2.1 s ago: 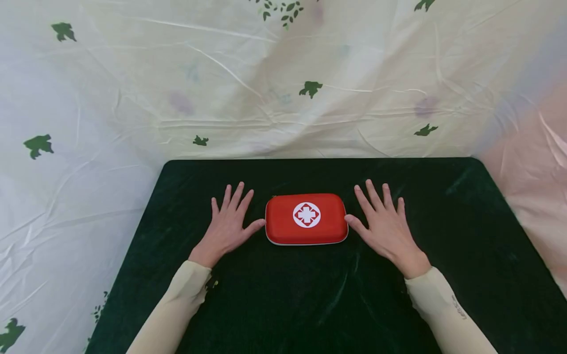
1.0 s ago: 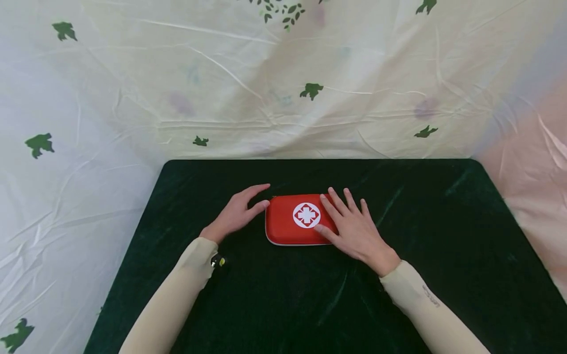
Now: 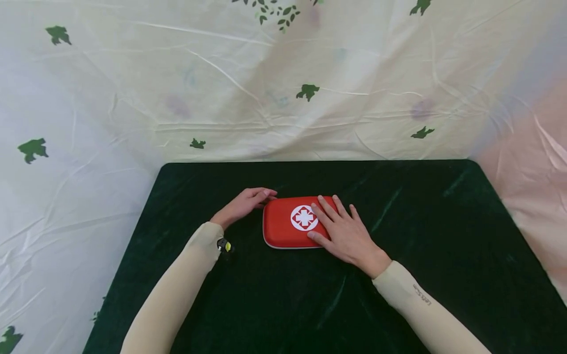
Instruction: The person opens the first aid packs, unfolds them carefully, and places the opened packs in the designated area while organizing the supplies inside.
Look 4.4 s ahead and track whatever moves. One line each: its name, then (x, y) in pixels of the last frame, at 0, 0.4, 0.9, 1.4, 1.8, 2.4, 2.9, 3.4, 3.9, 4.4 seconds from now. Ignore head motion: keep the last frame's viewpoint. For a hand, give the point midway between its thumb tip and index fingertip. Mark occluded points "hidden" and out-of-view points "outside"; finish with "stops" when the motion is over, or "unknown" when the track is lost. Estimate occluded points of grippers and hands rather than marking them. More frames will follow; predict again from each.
left hand: (274, 193) (272, 196) (271, 201) (267, 200) (265, 202) (262, 206) (260, 210) (257, 218) (262, 216) (266, 212)

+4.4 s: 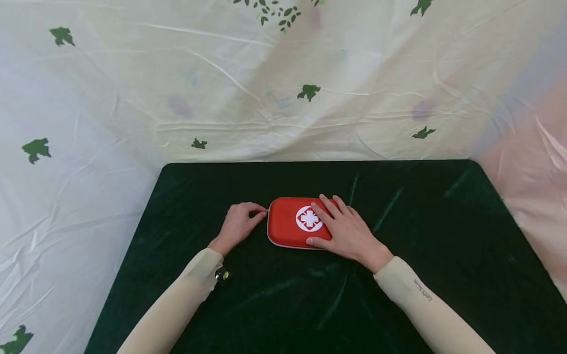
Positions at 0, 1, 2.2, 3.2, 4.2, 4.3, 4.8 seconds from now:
left hand: (267, 212) (264, 220) (264, 239) (272, 248) (276, 206) (277, 204) (283, 199)

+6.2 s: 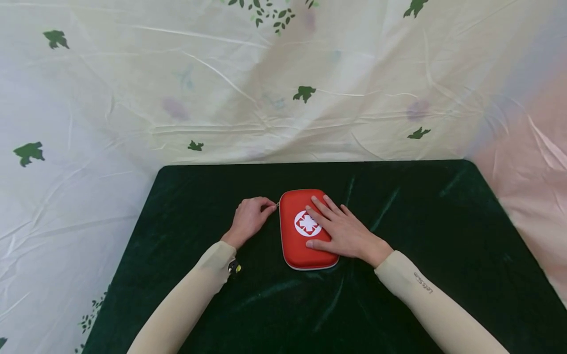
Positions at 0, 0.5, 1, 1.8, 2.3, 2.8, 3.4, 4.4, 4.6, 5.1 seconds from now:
left hand: (276, 206) (276, 209) (275, 212) (276, 217) (276, 220) (277, 223) (277, 227) (277, 233) stops

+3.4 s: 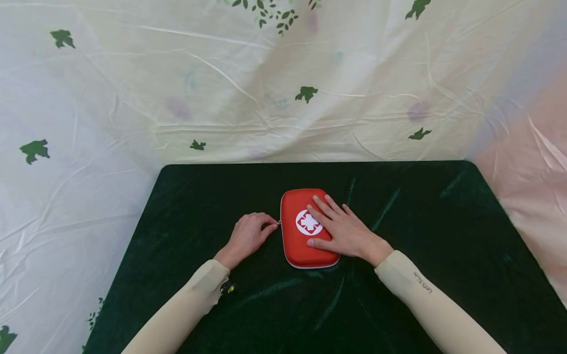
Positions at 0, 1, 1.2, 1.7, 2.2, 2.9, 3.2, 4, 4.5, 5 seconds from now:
left hand: (278, 226) (278, 232) (278, 233) (278, 236) (279, 240) (279, 246) (280, 247) (281, 255) (282, 261) (282, 260)

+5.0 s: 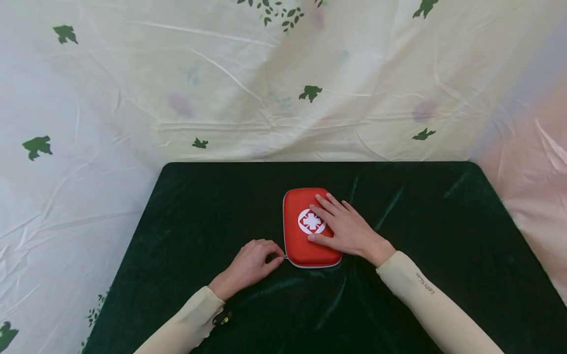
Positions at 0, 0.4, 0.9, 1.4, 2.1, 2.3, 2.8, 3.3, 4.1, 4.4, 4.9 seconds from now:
red zippered first aid case: (312, 226) (312, 227) (316, 228) (323, 229) stops
left hand: (284, 259) (285, 260) (284, 252) (282, 225) (289, 206) (289, 206) (288, 207) (285, 208) (280, 213) (279, 214) (278, 219)
right hand: (310, 219) (301, 201) (313, 199) (343, 205) (357, 214) (351, 212) (322, 228) unknown

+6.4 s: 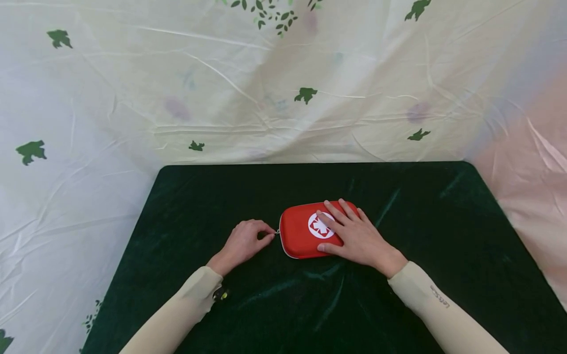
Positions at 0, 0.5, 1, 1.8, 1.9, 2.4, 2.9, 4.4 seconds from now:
left hand: (275, 236) (275, 239) (276, 244) (278, 251) (278, 252) (281, 256) (283, 262) (286, 254)

